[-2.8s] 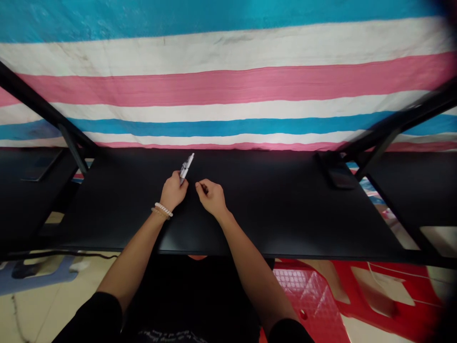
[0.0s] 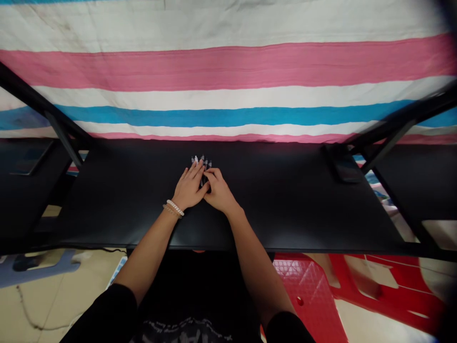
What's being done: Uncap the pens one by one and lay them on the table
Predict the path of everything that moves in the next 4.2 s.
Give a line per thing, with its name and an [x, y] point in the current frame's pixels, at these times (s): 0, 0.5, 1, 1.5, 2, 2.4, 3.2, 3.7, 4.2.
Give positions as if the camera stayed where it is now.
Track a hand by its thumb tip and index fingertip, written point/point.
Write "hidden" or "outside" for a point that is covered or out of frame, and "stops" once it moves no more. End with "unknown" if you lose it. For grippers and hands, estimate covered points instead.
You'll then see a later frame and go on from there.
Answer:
dark gel pen: hidden hidden [209, 173] [210, 173] [209, 171] [209, 171] [215, 169] [216, 164] [189, 172]
left hand: [206, 182]/[207, 165] [206, 185]/[205, 166] [205, 179]/[201, 163] [207, 198]/[206, 169] [206, 192]/[205, 172] [208, 193]/[207, 171] [208, 189]/[208, 176] [211, 189]/[208, 173] [193, 169]/[194, 166]
right hand: [203, 190]/[198, 173] [200, 195]/[195, 178] [201, 193]/[197, 175] [206, 193]/[198, 175] [207, 189]/[200, 174] [207, 188]/[200, 175] [215, 181]/[213, 179] [220, 169]/[221, 169] [205, 177]/[201, 175]

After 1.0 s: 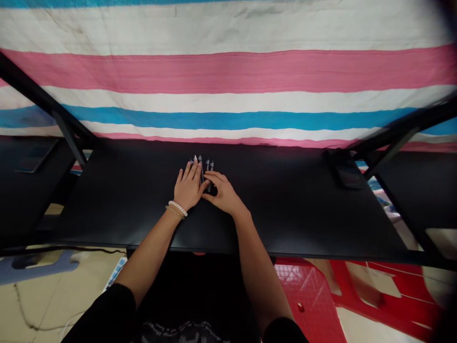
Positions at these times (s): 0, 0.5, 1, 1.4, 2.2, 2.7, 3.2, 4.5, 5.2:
dark gel pen: [212, 175] [213, 175] [212, 173] [212, 173] [218, 171] [219, 166] [193, 173] stops
left hand: [208, 180]/[204, 164] [210, 200]/[209, 171] [208, 194]/[208, 173] [211, 195]/[210, 173] [211, 191]/[210, 177] [213, 191]/[211, 175] [197, 170]/[198, 167] [192, 166]/[192, 168] [192, 166]/[190, 168]
right hand: [204, 195]/[200, 176] [208, 195]/[201, 176] [210, 190]/[203, 175] [210, 190]/[203, 176] [218, 183]/[216, 181] [223, 171]/[225, 171] [208, 178]/[204, 177] [208, 176]/[207, 171] [208, 175]/[207, 175]

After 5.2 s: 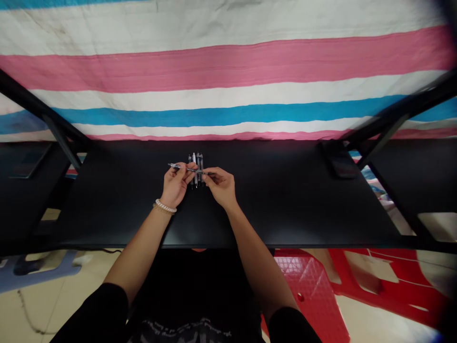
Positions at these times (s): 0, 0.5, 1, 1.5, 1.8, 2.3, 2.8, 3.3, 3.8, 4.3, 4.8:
dark gel pen: [189, 170] [186, 168] [190, 169] [188, 169] [187, 169] [187, 169] [188, 170] [185, 170] [186, 171] [176, 180] [176, 183]
left hand: [186, 163]/[185, 166] [181, 161]/[181, 164] [188, 164]/[186, 167] [186, 162]/[184, 166] [185, 162]/[184, 165] [186, 162]/[185, 166] [187, 163]/[185, 166] [184, 161]/[184, 164] [186, 162]/[184, 166] [159, 160]/[167, 177] [159, 163]/[165, 180]
right hand: [202, 172]/[202, 172] [206, 170]/[206, 169] [201, 172]/[202, 173] [200, 173]/[202, 174] [200, 174]/[202, 175] [200, 174]/[201, 177] [200, 173]/[200, 178] stops

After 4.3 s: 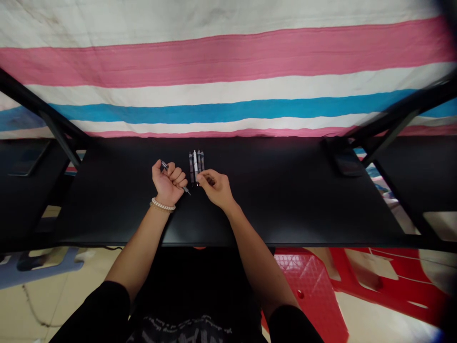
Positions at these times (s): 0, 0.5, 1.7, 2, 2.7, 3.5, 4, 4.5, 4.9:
dark gel pen: [176, 178] [176, 181] [156, 166] stops
dark gel pen: [203, 166] [203, 166] [204, 165] [206, 166] [206, 160] [194, 169] stops
left hand: [158, 157]/[167, 175] [158, 160]/[165, 178] [167, 175]/[160, 156] [169, 171]/[164, 158] [192, 166]/[188, 162] stops
right hand: [196, 176]/[196, 179] [198, 174]/[198, 179] [204, 177]/[201, 178] [206, 179]/[202, 180] [209, 171]/[210, 162] [199, 173]/[196, 170] [202, 171]/[202, 168] [203, 169]/[202, 168] [200, 172]/[201, 166]

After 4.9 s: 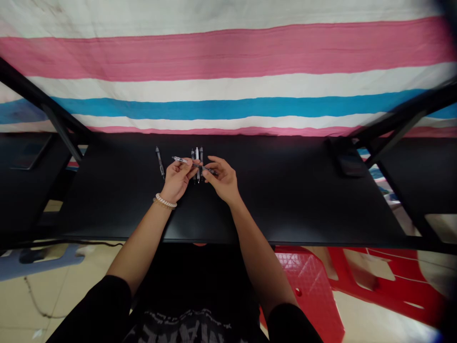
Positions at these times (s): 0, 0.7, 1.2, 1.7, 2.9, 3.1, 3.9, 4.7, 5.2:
dark gel pen: [194, 165] [195, 165] [193, 164] [191, 164] [190, 165] [191, 165] [180, 179] [176, 169] [161, 162]
left hand: [193, 162]/[191, 162] [192, 160]/[189, 161] [191, 160]/[189, 160] [190, 159]/[188, 160] [193, 163]/[190, 164] [193, 161]/[190, 163] [160, 158]/[167, 176] [172, 156]/[170, 158] [175, 166]/[162, 148]
right hand: [203, 170]/[204, 163] [204, 168]/[205, 168] [202, 170]/[204, 166] [202, 169]/[203, 169] [205, 166]/[208, 184] [205, 166]/[207, 184] [208, 165]/[210, 177] [204, 172]/[204, 165] [200, 176]/[199, 170]

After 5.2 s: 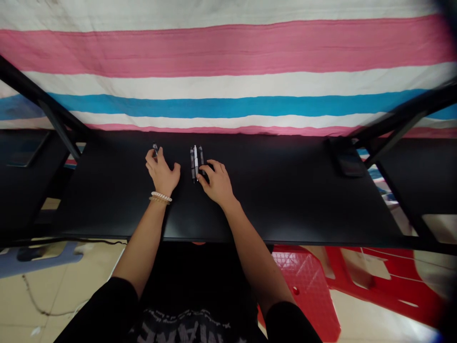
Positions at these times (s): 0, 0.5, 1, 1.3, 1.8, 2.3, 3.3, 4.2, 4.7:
dark gel pen: [202, 161] [205, 162] [212, 162] [186, 163] [193, 163] [194, 163] [193, 165] stops
left hand: [175, 165]/[161, 146] [170, 164]/[171, 156] [177, 161]/[173, 155] [185, 153]/[182, 151] [187, 155]/[188, 159] stops
right hand: [199, 174]/[199, 169] [206, 174]/[202, 172] [214, 166]/[216, 166] [201, 169]/[203, 167] [203, 170]/[196, 169] [202, 168]/[198, 165] [202, 167]/[198, 165] [200, 171]/[202, 170] [201, 170]/[199, 171]

